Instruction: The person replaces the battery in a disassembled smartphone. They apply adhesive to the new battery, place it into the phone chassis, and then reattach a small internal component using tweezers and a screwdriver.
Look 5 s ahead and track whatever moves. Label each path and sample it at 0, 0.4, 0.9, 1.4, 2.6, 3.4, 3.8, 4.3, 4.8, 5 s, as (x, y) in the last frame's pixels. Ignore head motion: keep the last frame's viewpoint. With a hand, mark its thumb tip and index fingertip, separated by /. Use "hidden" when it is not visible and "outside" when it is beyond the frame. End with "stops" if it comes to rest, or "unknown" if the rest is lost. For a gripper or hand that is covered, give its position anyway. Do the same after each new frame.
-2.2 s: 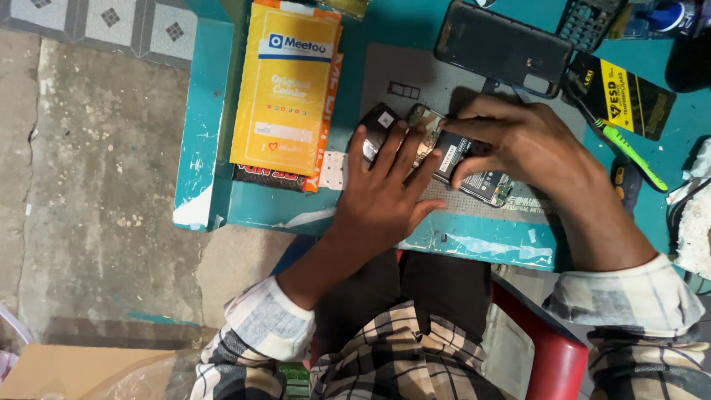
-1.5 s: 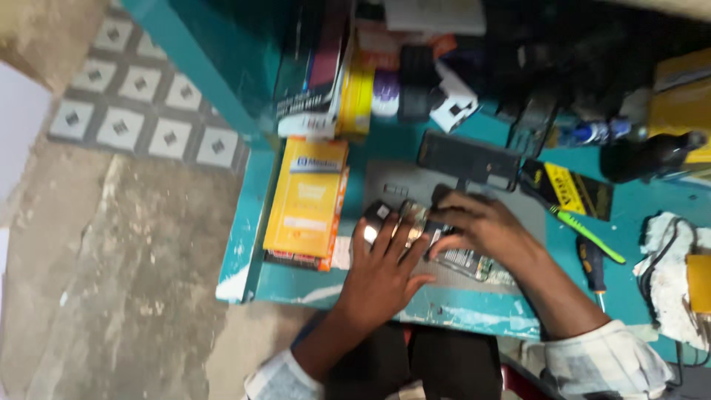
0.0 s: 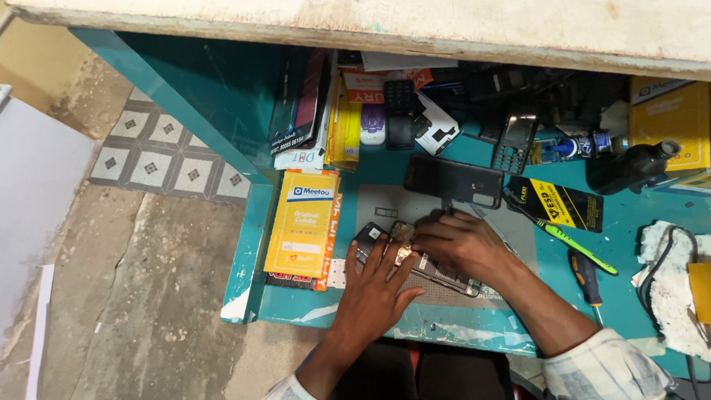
right hand: (424, 252)/(407, 242) (424, 250)/(405, 237) (418, 253)/(398, 237) (413, 247)/(393, 231) (411, 253)/(382, 216) (416, 248)/(407, 238) (415, 248)/(407, 237) (405, 247)/(402, 236) (405, 246)/(402, 233) (411, 242)/(402, 229)

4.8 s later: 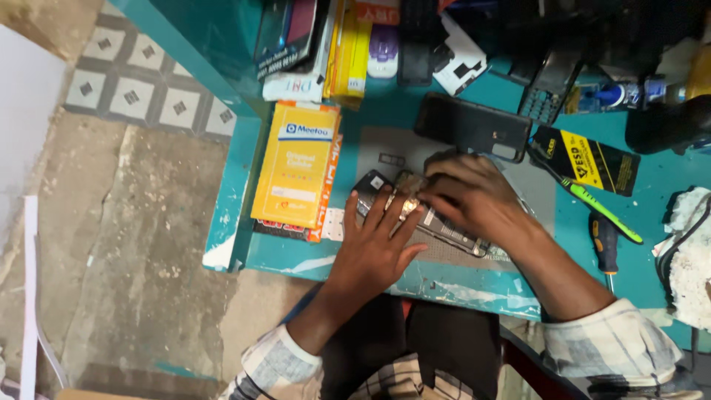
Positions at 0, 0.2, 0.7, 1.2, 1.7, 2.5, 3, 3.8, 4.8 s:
left hand: (435, 243)/(429, 196) (430, 247)/(423, 202) (426, 250)/(419, 208) (425, 248)/(420, 203) (429, 244)/(423, 198) (429, 242)/(425, 199) (429, 242)/(423, 198) (434, 246)/(429, 200) (428, 237)/(415, 187)
right hand: (411, 197)/(409, 181) (418, 192)/(410, 176) (451, 200)/(415, 177) (447, 202)/(419, 178) (448, 203)/(420, 178) (449, 200)/(418, 180) (440, 192)/(417, 179) (442, 197)/(419, 175) (411, 198)/(419, 186)

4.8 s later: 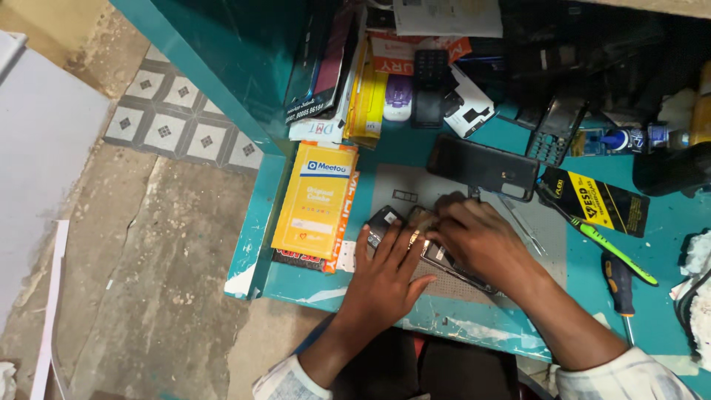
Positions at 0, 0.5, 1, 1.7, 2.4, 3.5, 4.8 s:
right hand: (423, 236)/(432, 224) (422, 230)/(424, 215) (420, 231)/(424, 216) (422, 231)/(422, 216) (423, 238)/(429, 221) (417, 261)/(431, 217) (423, 264)/(436, 222)

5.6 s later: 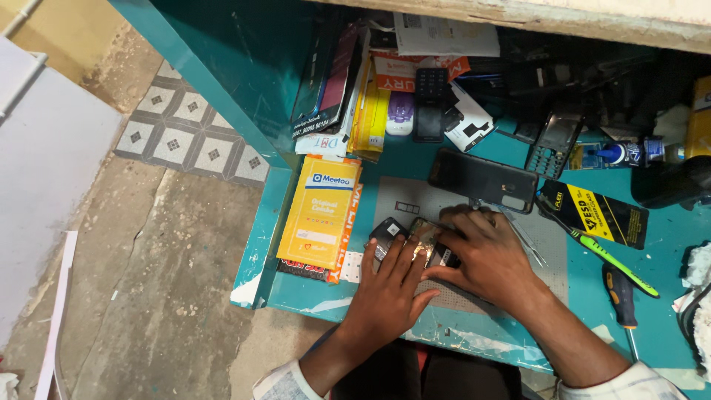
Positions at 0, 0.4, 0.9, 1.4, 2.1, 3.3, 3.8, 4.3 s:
opened smartphone chassis with battery: (454, 260) (454, 260) (454, 260) (454, 260) (454, 259) (473, 269) (469, 273) (462, 269)
left hand: (437, 295)/(422, 251) (438, 294)/(421, 252) (437, 294)/(421, 251) (435, 294)/(422, 251) (435, 294)/(420, 255) (435, 297)/(413, 251) (395, 269)/(383, 236) (394, 266)/(373, 232)
right hand: (424, 276)/(439, 235) (425, 276)/(439, 235) (424, 276)/(438, 235) (427, 274)/(437, 234) (430, 278)/(441, 235) (457, 295)/(453, 223) (459, 299)/(452, 229) (450, 298)/(451, 219)

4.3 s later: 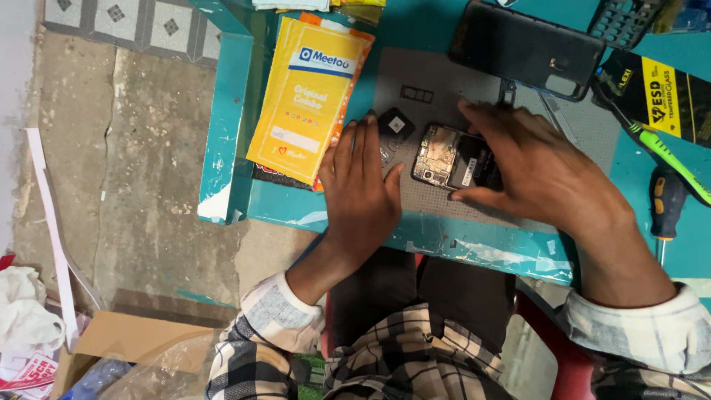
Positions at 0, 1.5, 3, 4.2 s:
black motherboard cover with white sticker: (387, 136) (415, 180) (456, 153) (436, 151)
left hand: (397, 166)/(370, 124) (409, 213)/(390, 189) (400, 174)/(403, 153) (412, 182)/(418, 158)
right hand: (459, 202)/(473, 105) (446, 204)/(447, 149) (465, 187)/(479, 139) (435, 185)/(438, 144)

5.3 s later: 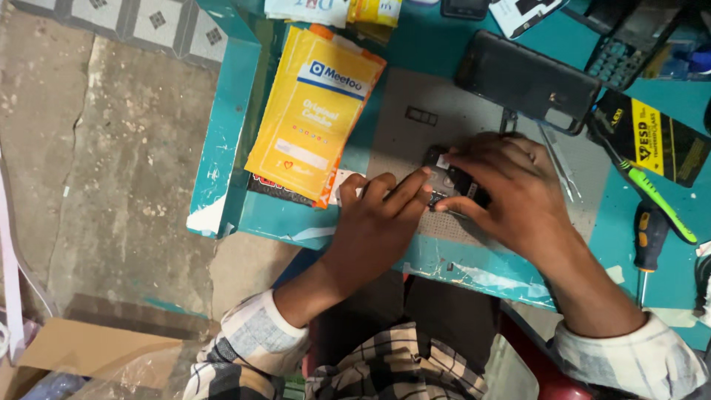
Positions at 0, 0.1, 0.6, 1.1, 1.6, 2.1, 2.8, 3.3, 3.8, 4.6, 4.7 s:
black phone back cover: (528, 83) (528, 83) (528, 83) (528, 83) (528, 83) (528, 83) (524, 87) (648, 134) (673, 163) (586, 93) (575, 95)
left hand: (411, 212)/(421, 191) (411, 211)/(422, 190) (409, 212)/(420, 190) (411, 212)/(429, 176) (422, 215)/(430, 181) (425, 213)/(430, 178) (425, 217)/(429, 180) (427, 220)/(432, 180) (427, 222)/(439, 184) stops
right hand: (438, 210)/(451, 156) (440, 211)/(452, 155) (454, 212)/(466, 164) (451, 217)/(468, 173) (445, 218)/(462, 175) (545, 142)/(573, 101) (550, 136)/(622, 68) (623, 183)/outside outside (562, 112)/(655, 60) (557, 122)/(634, 74)

